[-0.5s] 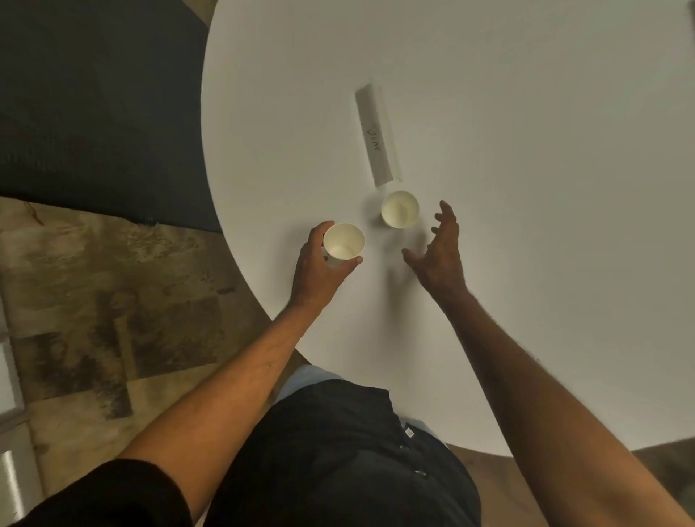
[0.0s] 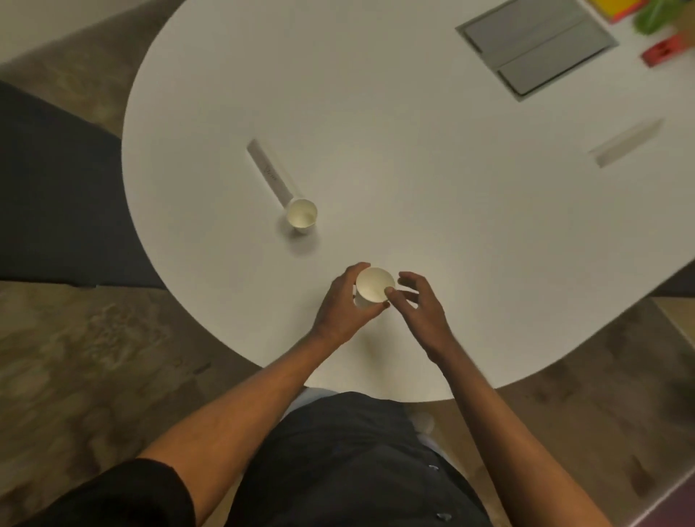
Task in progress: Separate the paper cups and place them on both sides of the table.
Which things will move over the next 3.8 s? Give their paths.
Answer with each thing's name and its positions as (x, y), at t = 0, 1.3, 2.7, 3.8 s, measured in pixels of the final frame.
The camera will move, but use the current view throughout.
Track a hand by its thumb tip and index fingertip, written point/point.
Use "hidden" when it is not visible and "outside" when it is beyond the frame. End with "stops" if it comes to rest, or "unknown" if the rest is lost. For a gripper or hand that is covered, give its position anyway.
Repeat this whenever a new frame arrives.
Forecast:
white paper cup: (374, 287) outside outside outside
left hand: (392, 302)/(368, 265) outside (601, 188)/(570, 175) (589, 192)/(558, 180)
right hand: (389, 289)/(401, 272) outside outside (683, 128)/outside

